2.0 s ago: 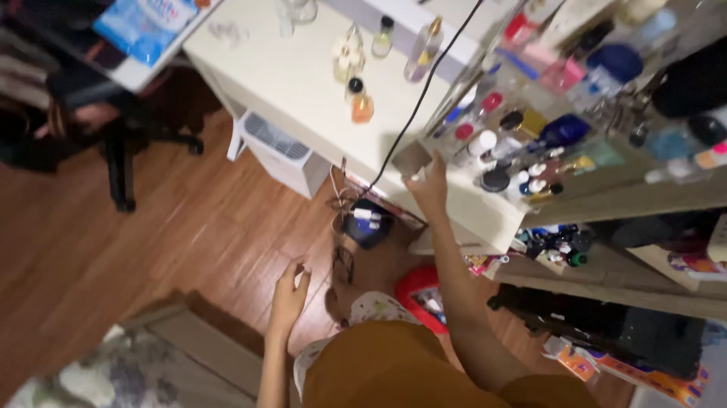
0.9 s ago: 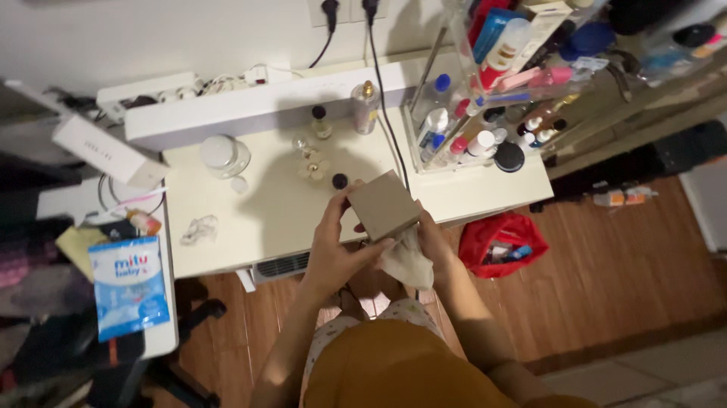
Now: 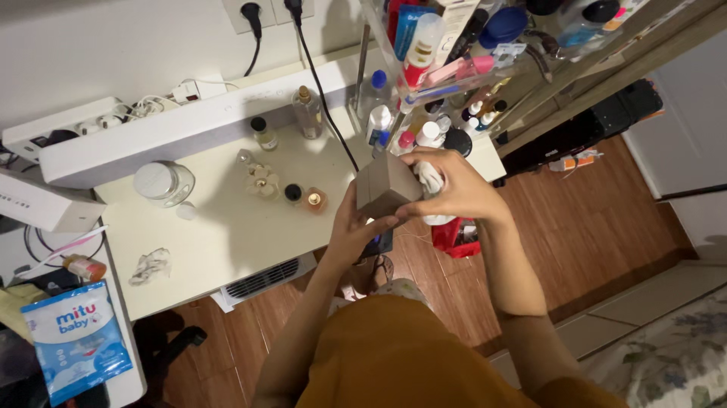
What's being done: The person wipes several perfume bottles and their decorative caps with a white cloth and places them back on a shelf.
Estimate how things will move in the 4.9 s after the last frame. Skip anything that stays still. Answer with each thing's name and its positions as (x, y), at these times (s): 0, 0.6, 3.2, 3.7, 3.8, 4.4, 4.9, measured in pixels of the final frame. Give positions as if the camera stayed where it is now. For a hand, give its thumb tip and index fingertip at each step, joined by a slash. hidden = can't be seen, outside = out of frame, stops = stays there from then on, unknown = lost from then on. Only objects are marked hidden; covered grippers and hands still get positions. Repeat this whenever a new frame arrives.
gray-brown perfume box: (387, 186) (427, 216) hidden hidden hidden hidden hidden
white wiping cloth: (432, 187) (467, 201) hidden hidden hidden (427, 145) (304, 193)
left hand: (393, 221)/(375, 175) (421, 239)/(409, 186) (318, 204)/(298, 187) (320, 204)/(302, 189) (317, 204)/(300, 190) (262, 249)/(256, 247) (281, 260)/(269, 253)
right hand: (403, 216)/(396, 171) (447, 236)/(424, 183) unknown

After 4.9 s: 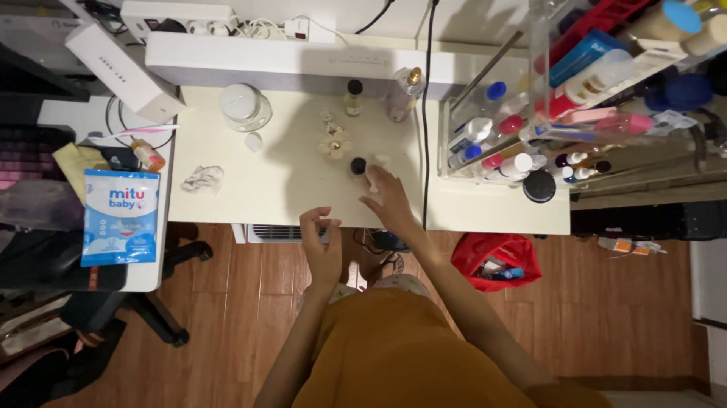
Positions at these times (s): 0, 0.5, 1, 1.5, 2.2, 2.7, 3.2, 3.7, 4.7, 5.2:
white wiping cloth: (378, 168) (392, 206) (459, 237) (464, 204) (431, 231) (371, 258) (332, 203) (306, 194) (302, 188) (315, 207)
amber perfume bottle with gold sprayer: (374, 185) (372, 223) (416, 236) (453, 240) (432, 257) (373, 270) (297, 227) (240, 216) (233, 218) (248, 229)
left hand: (335, 222)/(327, 210) (367, 221)/(362, 203) (432, 263)/(372, 182) (456, 272)/(396, 185) (448, 276)/(396, 222) (359, 254)/(365, 225) (320, 259)/(278, 196) (264, 258)/(195, 170) (267, 232)/(198, 200) (267, 277)/(210, 177)
right hand: (367, 195)/(371, 169) (383, 229)/(403, 191) (455, 254)/(463, 250) (466, 249)/(461, 217) (439, 220)/(436, 224) (391, 263)/(386, 263) (340, 220)/(341, 207) (282, 233)/(289, 209) (271, 231)/(292, 210) (303, 243)/(329, 190)

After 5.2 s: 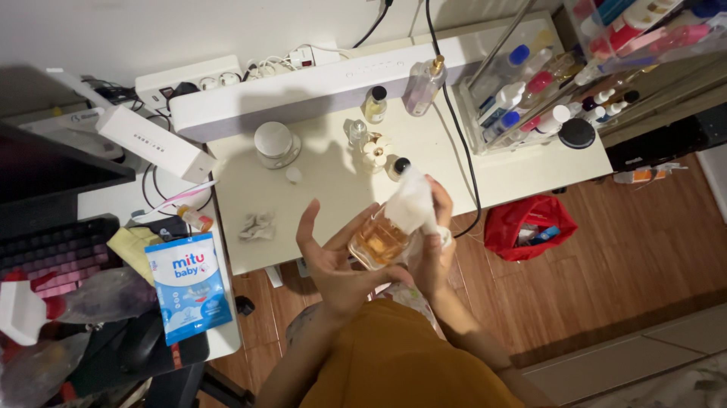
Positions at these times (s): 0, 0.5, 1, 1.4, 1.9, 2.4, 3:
white wiping cloth: (415, 205) (418, 239) (411, 200) (416, 220) (447, 159) stops
amber perfume bottle with gold sprayer: (381, 239) (384, 252) (368, 232) (371, 228) (371, 218) (464, 206) outside
left hand: (409, 280)/(323, 203) (394, 275)/(364, 195) (372, 265)/(328, 185) (395, 259)/(318, 191) (366, 223)/(362, 203) (446, 216)/(442, 179) (443, 199)/(447, 185)
right hand: (437, 236)/(423, 185) (430, 227)/(402, 222) (423, 210)/(412, 183) (424, 216)/(417, 197) (421, 207)/(410, 192) (453, 234)/(455, 189) outside

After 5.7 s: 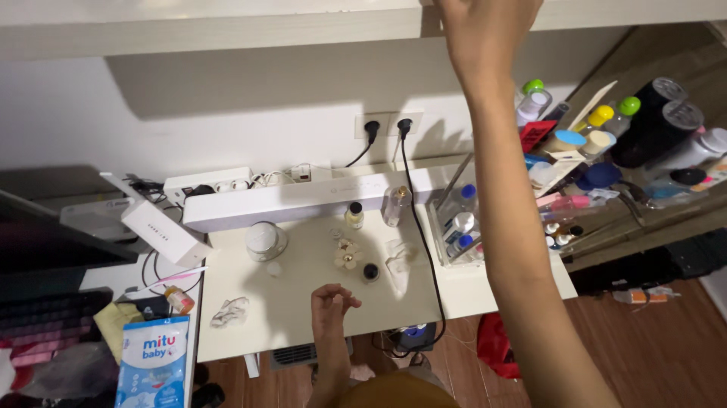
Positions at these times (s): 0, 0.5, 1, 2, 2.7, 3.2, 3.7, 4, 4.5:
white wiping cloth: (399, 266) (399, 266) (399, 266) (399, 266) (399, 266) (402, 261) (373, 311) (384, 288) (429, 286)
clear labeled perfume bottle with black cap: (354, 215) (354, 215) (354, 215) (354, 209) (333, 290) (330, 298) (373, 335) (399, 313) (462, 304)
left hand: (338, 296)/(341, 288) (343, 296)/(347, 287) (342, 292)/(345, 284) (284, 308)/(287, 304) (341, 321)/(337, 299) (332, 324)/(341, 306) (375, 342)/(376, 325) (397, 327)/(400, 316) (458, 320)/(449, 306)

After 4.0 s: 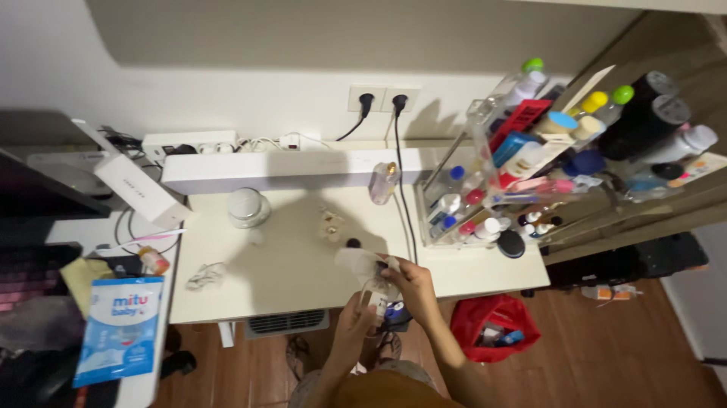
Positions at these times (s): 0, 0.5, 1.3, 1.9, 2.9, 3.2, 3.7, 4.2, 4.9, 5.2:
white wiping cloth: (363, 267) (411, 269) (456, 253) (431, 236) (440, 182) (428, 173) (424, 180) (403, 182) (316, 261) (341, 251)
clear labeled perfume bottle with black cap: (376, 292) (435, 290) (411, 247) (402, 206) outside outside outside hidden hidden hidden
left hand: (373, 306)/(378, 296) (434, 304)/(427, 289) (427, 265)/(412, 250) (385, 225)/(416, 214) (414, 183)/(427, 170) (403, 171)/(413, 164) (405, 173)/(415, 170) (384, 179)/(392, 174) (325, 260)/(314, 253) (337, 262)/(323, 249)
right hand: (387, 271)/(382, 261) (447, 277)/(429, 283) (461, 266)/(458, 250) (441, 254)/(454, 181) outside outside outside outside (353, 249)/(356, 220) (355, 264)/(362, 241)

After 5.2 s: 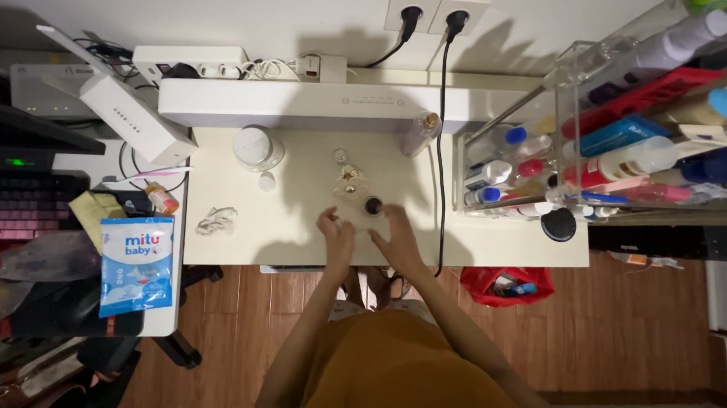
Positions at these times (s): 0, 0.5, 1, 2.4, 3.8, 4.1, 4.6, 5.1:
white wiping cloth: (354, 219) (379, 191) (341, 198) (349, 181) (386, 235) (438, 256) (442, 251) (426, 301)
white daisy flower perfume cap: (349, 182) (349, 182) (331, 194) (331, 193) (356, 219) (388, 241) (391, 232) (390, 277)
pale yellow glass perfume bottle: hidden (341, 191) (328, 206) (322, 211) (306, 233) stops
left hand: (350, 226)/(335, 209) (353, 211)/(321, 185) (344, 210)/(324, 192) (339, 209)/(322, 188) (357, 246)/(330, 206) (398, 261)/(383, 227) (400, 252)/(378, 215) (406, 292)/(389, 264)
right hand: (369, 234)/(379, 209) (389, 204)/(389, 192) (347, 205)/(342, 194) (353, 187)/(348, 173) (366, 235)/(354, 198) (425, 247)/(412, 225) (498, 244)/(482, 255) (417, 292)/(400, 250)

